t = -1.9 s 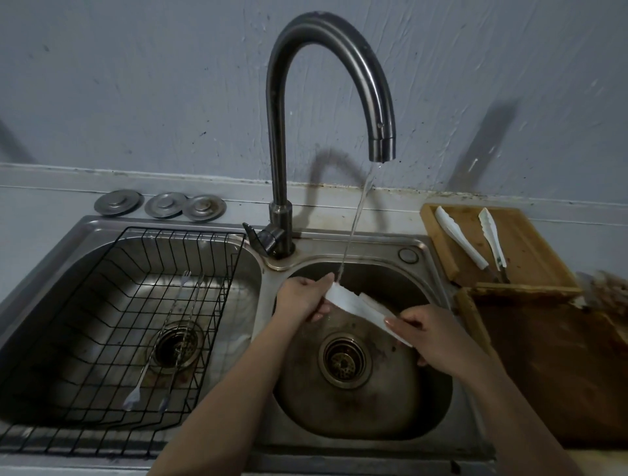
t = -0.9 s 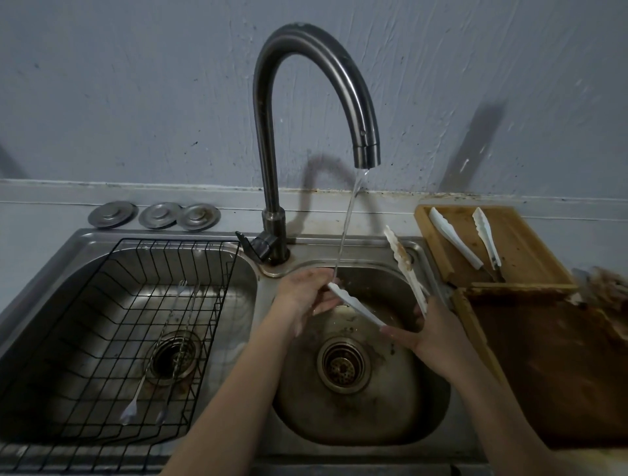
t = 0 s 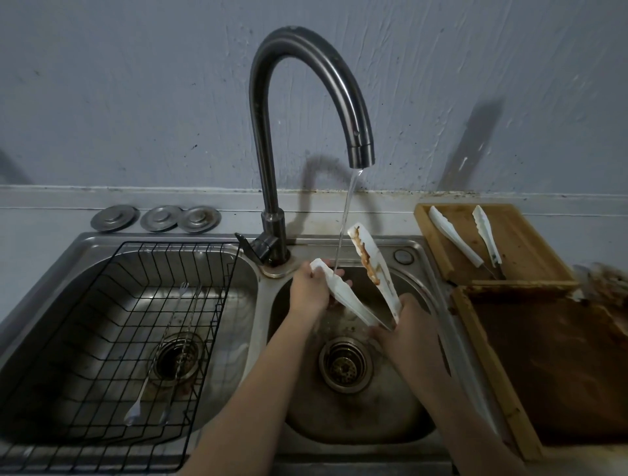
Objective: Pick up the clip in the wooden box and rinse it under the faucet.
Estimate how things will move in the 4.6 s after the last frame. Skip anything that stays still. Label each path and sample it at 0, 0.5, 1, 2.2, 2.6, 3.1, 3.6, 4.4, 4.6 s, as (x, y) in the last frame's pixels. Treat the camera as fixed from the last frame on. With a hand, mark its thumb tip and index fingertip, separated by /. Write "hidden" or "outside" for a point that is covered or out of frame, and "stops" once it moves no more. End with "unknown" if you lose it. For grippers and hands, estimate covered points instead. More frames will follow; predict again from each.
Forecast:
white kitchen tongs: (367, 292) (370, 290) (363, 291) (373, 324) (335, 310) (338, 301) (351, 313) (363, 314) (368, 314)
left hand: (322, 268)/(331, 265) (331, 267)/(341, 268) (317, 240)/(334, 248) (335, 309)/(310, 283) (336, 300)/(342, 303) (339, 302)/(345, 291) (316, 269)/(351, 308) (308, 267)/(358, 302) (314, 270)/(352, 302)
right hand: (367, 324)/(385, 305) (360, 327)/(382, 314) (342, 319)/(372, 325) (361, 313)/(369, 309) (340, 297)/(336, 303) (339, 288)/(337, 300) (360, 323)/(372, 338) (378, 300)/(382, 312) (361, 318)/(379, 315)

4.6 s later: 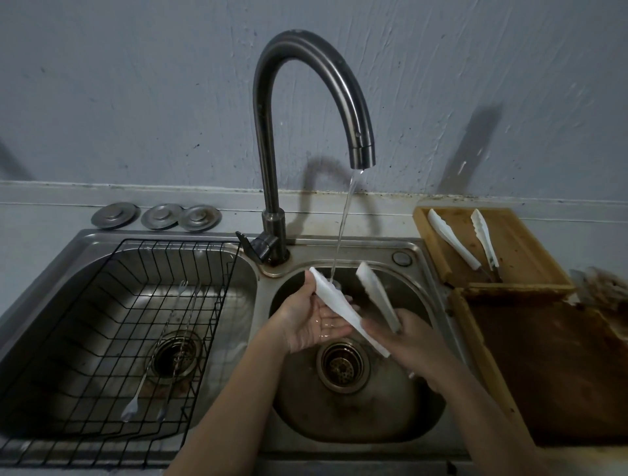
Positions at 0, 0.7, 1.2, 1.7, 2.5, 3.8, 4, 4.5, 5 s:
white kitchen tongs: (366, 314) (375, 305) (371, 299) (361, 298) (352, 290) (333, 294) (333, 291) (338, 302) (327, 272)
left hand: (313, 270)/(350, 302) (315, 275)/(323, 273) (340, 295)/(330, 273) (307, 260)/(329, 269) (305, 294)/(316, 294) (329, 237)/(328, 247) (335, 238)/(327, 249) (314, 238)/(326, 253) (266, 242)/(241, 243)
right hand: (359, 318)/(377, 315) (366, 340)/(393, 315) (374, 325)/(392, 303) (365, 330)/(378, 311) (371, 277)/(369, 271) (336, 269)/(333, 317) (340, 271)/(336, 315) (343, 288)/(330, 325) (341, 260)/(316, 296)

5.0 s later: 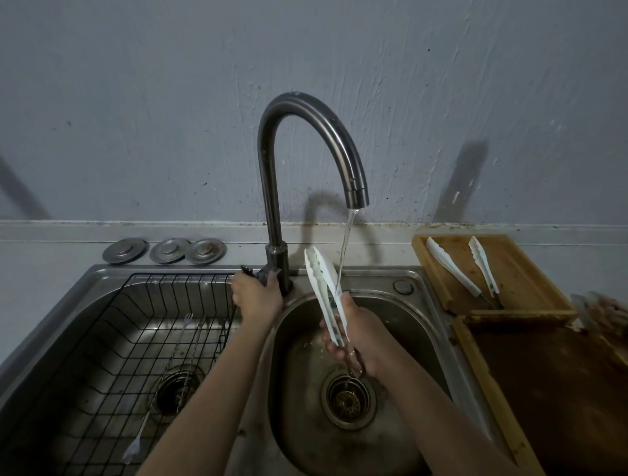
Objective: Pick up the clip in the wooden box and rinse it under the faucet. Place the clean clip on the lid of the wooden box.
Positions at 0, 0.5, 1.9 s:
white kitchen tongs: (330, 302) (329, 318) (499, 263)
left hand: (269, 274)/(246, 275) (260, 274)/(244, 269) (411, 288)/(425, 277)
right hand: (342, 291)/(319, 327) (337, 305)/(339, 351) (492, 270)/(518, 262)

